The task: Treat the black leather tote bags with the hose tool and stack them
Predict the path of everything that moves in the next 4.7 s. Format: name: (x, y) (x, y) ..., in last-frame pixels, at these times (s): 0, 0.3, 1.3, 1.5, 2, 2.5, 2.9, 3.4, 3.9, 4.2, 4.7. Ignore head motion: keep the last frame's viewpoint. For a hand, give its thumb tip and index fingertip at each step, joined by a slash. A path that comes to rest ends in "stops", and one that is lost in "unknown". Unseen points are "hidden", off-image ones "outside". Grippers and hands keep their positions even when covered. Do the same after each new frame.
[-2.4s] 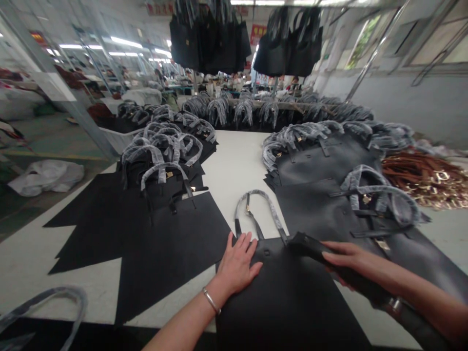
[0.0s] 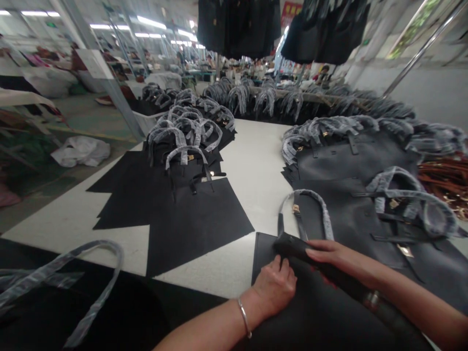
black hose tool: (322, 264) (295, 248) (290, 248) (294, 251) (342, 254) (333, 272) (337, 270) (358, 291) (357, 292) (359, 289) (363, 298)
black leather tote panel with wrapped handle: (311, 297) (311, 297) (311, 297) (311, 297) (309, 298) (298, 281) (309, 285) (318, 302) (324, 311) (330, 314) (323, 310)
left hand: (295, 277)/(291, 270) (293, 277)/(291, 270) (291, 276)/(291, 267) (290, 276)/(291, 267) (275, 243)/(280, 242) (296, 212)/(300, 213) (302, 213)/(302, 216) (307, 248)/(306, 250) (324, 269)/(323, 264) (328, 271)/(329, 263) (306, 246)/(309, 258)
right hand: (302, 250)/(296, 250) (275, 238)/(275, 243) (273, 235)/(278, 245) (273, 239)/(276, 248) (323, 245)/(321, 227) (330, 283)/(331, 253) (336, 288)/(336, 252) (352, 299)/(340, 259) (356, 306)/(331, 262) (360, 299)/(336, 257) (359, 308)/(340, 266)

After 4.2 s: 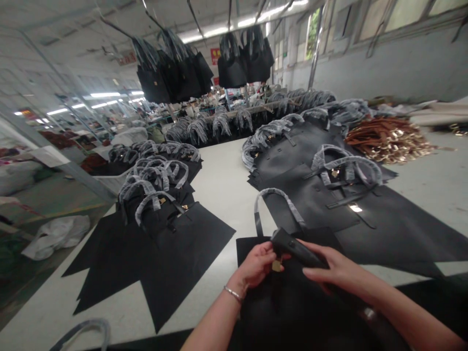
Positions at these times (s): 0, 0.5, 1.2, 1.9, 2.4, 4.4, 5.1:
black hose tool: (309, 261) (317, 268) (317, 270) (332, 252) (413, 320) (431, 268) (324, 254)
black leather tote panel with wrapped handle: (296, 294) (297, 294) (294, 295) (299, 287) (272, 255) (305, 270) (278, 275)
left hand: (283, 257)/(288, 249) (270, 242)/(278, 251) (280, 250)/(280, 249) (265, 238)/(266, 231) (278, 230)/(280, 220) (255, 208)/(255, 221) (287, 275)/(288, 259)
right hand: (304, 270)/(292, 242) (310, 278)/(301, 247) (307, 280)/(298, 251) (313, 246)/(313, 225) (389, 305)/(376, 283) (428, 268)/(423, 251) (302, 240)/(300, 237)

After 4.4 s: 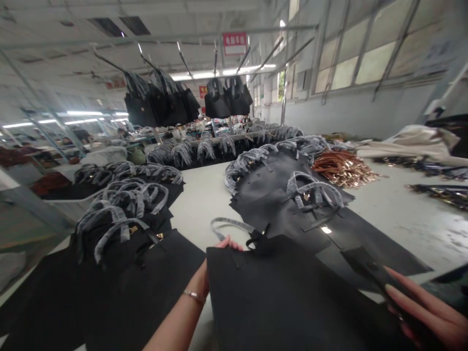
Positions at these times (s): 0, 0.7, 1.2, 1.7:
black hose tool: (388, 286) (302, 281) (292, 277) (281, 281)
black leather tote panel with wrapped handle: (282, 302) (257, 312) (250, 313) (250, 313)
left hand: (234, 235)/(234, 248) (268, 310)/(269, 290) (272, 313)/(272, 292) (270, 316)/(271, 299)
right hand: (384, 286)/(380, 269) (280, 267)/(280, 263) (273, 268)/(272, 263) (262, 267)/(264, 268)

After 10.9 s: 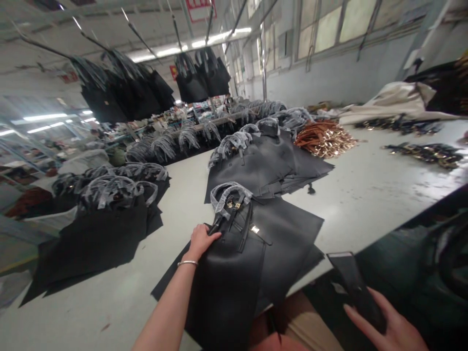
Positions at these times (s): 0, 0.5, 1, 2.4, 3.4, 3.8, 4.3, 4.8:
black hose tool: (360, 297) hidden hidden (308, 219) (320, 212) (320, 212) (315, 205) (338, 205)
black leather tote panel with wrapped handle: (227, 283) (238, 272) (286, 267) (285, 254) stops
left hand: (219, 232)/(209, 232) (218, 212)/(216, 209) (259, 241)/(252, 224) (296, 269)/(286, 245) (296, 269)/(288, 245) (295, 269)/(287, 245) (297, 267)/(288, 244) (290, 249)/(282, 231)

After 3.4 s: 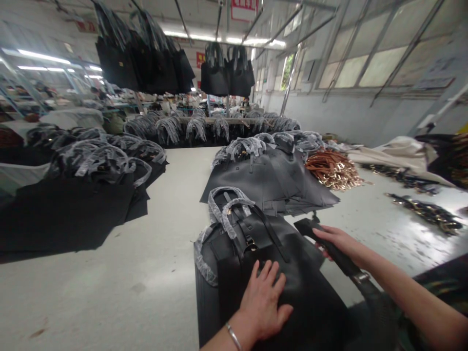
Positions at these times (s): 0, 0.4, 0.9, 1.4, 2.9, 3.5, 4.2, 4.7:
black hose tool: (331, 249) (330, 248) (326, 239) (352, 246) outside outside outside (420, 325)
left hand: (297, 310)/(288, 276) (296, 310)/(288, 276) (297, 308)/(288, 275) (289, 281)/(282, 257) (343, 279)/(339, 281) (347, 274)/(343, 277) (338, 297)/(319, 263) (342, 298)/(322, 263)
right hand: (308, 230)/(310, 234) (310, 237)/(313, 243) (307, 226)/(306, 230) (335, 227)/(331, 227) (420, 332)/(403, 309) (412, 328)/(393, 303) (402, 315)/(382, 309) (370, 286)/(367, 296)

